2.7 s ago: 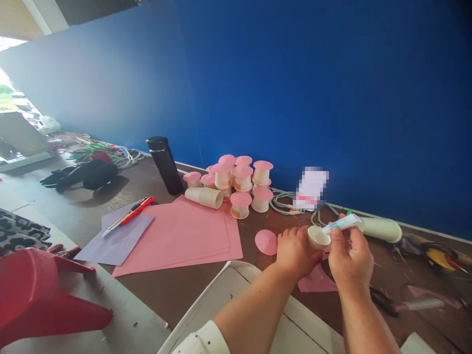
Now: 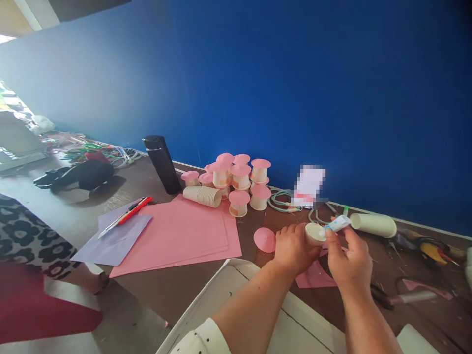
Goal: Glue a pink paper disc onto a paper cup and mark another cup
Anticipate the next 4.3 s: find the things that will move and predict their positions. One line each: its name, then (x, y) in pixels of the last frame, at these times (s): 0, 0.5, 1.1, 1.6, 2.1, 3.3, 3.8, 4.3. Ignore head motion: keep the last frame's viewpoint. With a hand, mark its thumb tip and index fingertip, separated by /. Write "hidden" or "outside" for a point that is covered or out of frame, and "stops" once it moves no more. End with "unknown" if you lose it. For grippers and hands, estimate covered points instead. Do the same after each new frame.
white and blue glue tube: (337, 224) (339, 226) (342, 228) (334, 230) hidden (359, 234) (357, 233) (355, 232)
left hand: (321, 248)/(308, 227) (323, 249)/(308, 227) (323, 248)/(308, 228) (322, 248)/(307, 227) (324, 249)/(308, 228) (326, 248)/(308, 227) (330, 252)/(311, 226) (329, 254)/(309, 225)

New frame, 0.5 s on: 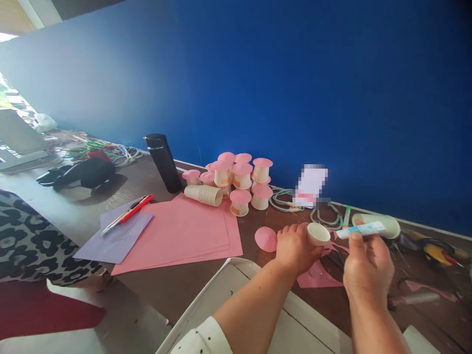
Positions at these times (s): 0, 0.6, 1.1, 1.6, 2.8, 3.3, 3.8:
white and blue glue tube: (340, 226) (343, 228) (336, 230) hidden (360, 234) (358, 233) (356, 231)

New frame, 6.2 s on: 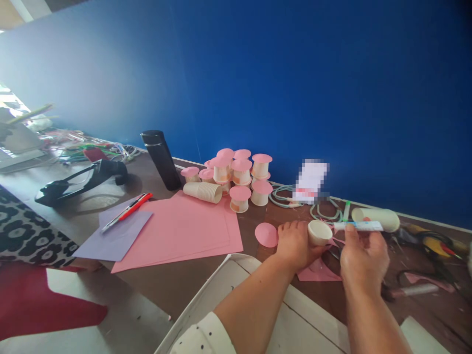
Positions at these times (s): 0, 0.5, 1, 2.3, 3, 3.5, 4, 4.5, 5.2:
white paper cup: (319, 233) (319, 233) (320, 232) (319, 232) (317, 232) (317, 232) (319, 234) (317, 228) (325, 222)
white and blue glue tube: (359, 226) (353, 224) (351, 223) (352, 224) (340, 224) (342, 222) (355, 226) (378, 232) (371, 230)
left hand: (334, 248)/(309, 228) (333, 248)/(309, 228) (332, 248)/(310, 228) (332, 248)/(312, 228) (326, 248)/(310, 228) (327, 248)/(310, 227) (331, 248)/(311, 228) (322, 242)/(305, 211) (335, 273)/(320, 260)
right hand: (348, 224)/(360, 218) (343, 224)/(352, 217) (340, 224)/(352, 217) (341, 224)/(349, 218) (329, 224)/(334, 215) (333, 225)/(338, 217) (342, 225)/(352, 220) (366, 225)/(375, 221) unknown

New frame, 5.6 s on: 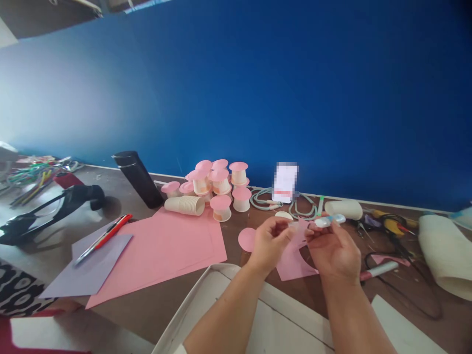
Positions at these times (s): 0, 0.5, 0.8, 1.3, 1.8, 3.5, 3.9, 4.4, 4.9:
white and blue glue tube: (329, 220) (316, 220) (316, 220) (314, 221) (311, 221) hidden (304, 224) stops
left hand: (298, 228)/(293, 224) (292, 223)/(289, 219) (291, 223)/(289, 219) (291, 223)/(289, 220) (293, 225)/(290, 222) (243, 227)/(241, 226) (243, 227)/(243, 226) stops
right hand: (332, 220)/(326, 217) (315, 221)/(311, 212) (314, 221)/(310, 212) (312, 221)/(309, 212) (309, 222)/(308, 213) unknown

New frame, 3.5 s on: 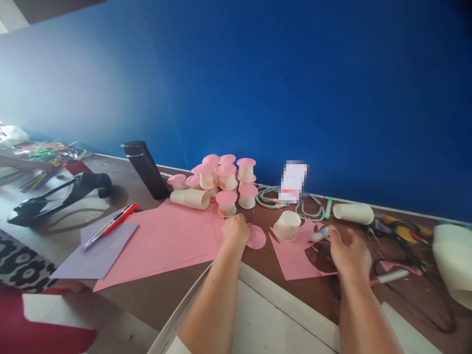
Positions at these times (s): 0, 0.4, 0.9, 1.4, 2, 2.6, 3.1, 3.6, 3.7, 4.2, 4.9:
pink paper disc: (256, 237) (256, 238) (255, 238) (255, 239) (253, 242) (251, 245) (250, 247) (246, 248) (246, 248) (246, 249) (289, 208)
left hand: (248, 224)/(246, 223) (248, 224)/(248, 223) (247, 224)/(247, 224) (248, 225)/(250, 224) (247, 228)/(250, 227) (249, 231)/(251, 229) (249, 232)/(252, 231) (249, 236)/(253, 233) (248, 235)/(252, 233) (249, 232)/(252, 231) (269, 208)/(272, 213)

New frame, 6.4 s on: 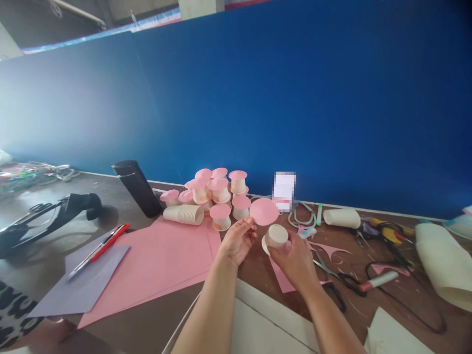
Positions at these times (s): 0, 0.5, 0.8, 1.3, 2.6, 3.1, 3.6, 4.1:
white paper cup: (275, 239) (273, 247) (272, 252) stops
pink paper disc: (264, 211) (272, 226) (277, 230) (279, 236) (276, 237) stops
left hand: (253, 219)/(252, 221) (259, 227)/(257, 230) (264, 229)/(261, 233) (269, 232)/(264, 236) (268, 233)/(259, 237) stops

